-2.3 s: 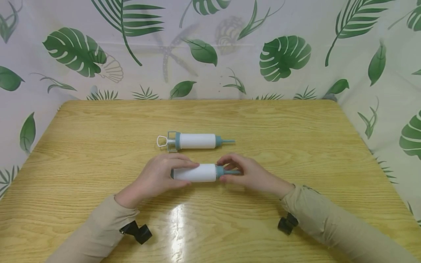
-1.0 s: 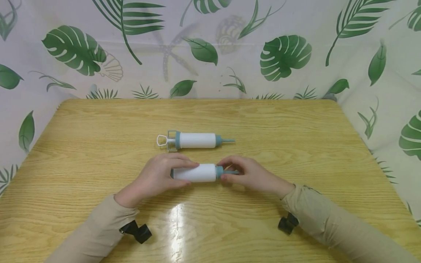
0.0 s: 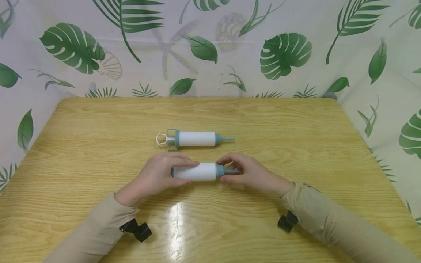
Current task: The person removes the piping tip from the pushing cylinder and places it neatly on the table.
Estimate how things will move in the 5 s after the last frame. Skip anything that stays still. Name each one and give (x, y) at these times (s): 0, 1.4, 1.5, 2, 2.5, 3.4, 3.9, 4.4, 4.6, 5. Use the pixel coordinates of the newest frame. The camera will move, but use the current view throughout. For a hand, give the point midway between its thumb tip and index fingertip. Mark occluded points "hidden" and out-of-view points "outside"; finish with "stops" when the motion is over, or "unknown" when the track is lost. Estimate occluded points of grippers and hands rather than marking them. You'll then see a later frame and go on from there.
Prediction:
left hand: (203, 170) (202, 171) (202, 171) (201, 171) (202, 171) (202, 172) (202, 172) (203, 169) (205, 167) (214, 166)

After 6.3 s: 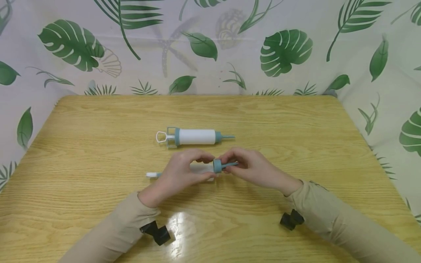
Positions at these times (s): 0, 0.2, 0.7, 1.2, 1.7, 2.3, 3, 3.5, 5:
teal screw collar ring: (218, 166) (217, 166) (217, 166) (219, 167) (219, 167) (220, 164) (222, 163) (226, 164) (248, 168)
long teal piping tip: (229, 164) (228, 163) (228, 164) (226, 166) (225, 166) (225, 164) (217, 164) (216, 164) (226, 168)
right hand: (228, 164) (229, 163) (228, 162) (229, 163) (228, 163) (228, 162) (231, 162) (234, 162) (253, 164)

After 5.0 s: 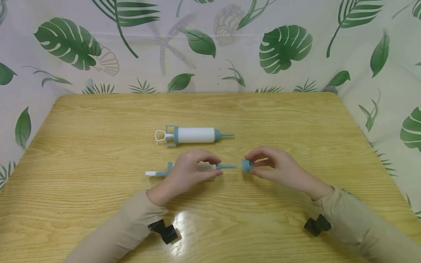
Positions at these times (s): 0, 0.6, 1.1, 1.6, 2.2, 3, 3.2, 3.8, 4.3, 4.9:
teal screw collar ring: (247, 166) (254, 167) (256, 168) (257, 169) stops
long teal piping tip: (226, 167) (233, 166) (234, 169) (235, 172) (236, 172) (236, 163) stops
left hand: (227, 165) (235, 163) (237, 166) (235, 169) (234, 170) (231, 155) (226, 150) (211, 134) (209, 126) (209, 131)
right hand: (252, 162) (257, 163) (260, 164) (260, 164) (260, 166) (255, 162) (252, 160) (244, 146) (229, 131) (222, 133)

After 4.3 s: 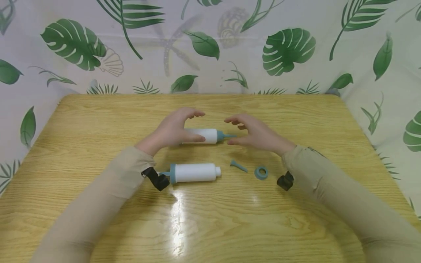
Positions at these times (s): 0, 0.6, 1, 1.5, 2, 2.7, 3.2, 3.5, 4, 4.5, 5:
left hand: (212, 127) (212, 132) (212, 134) (212, 136) (211, 134) stops

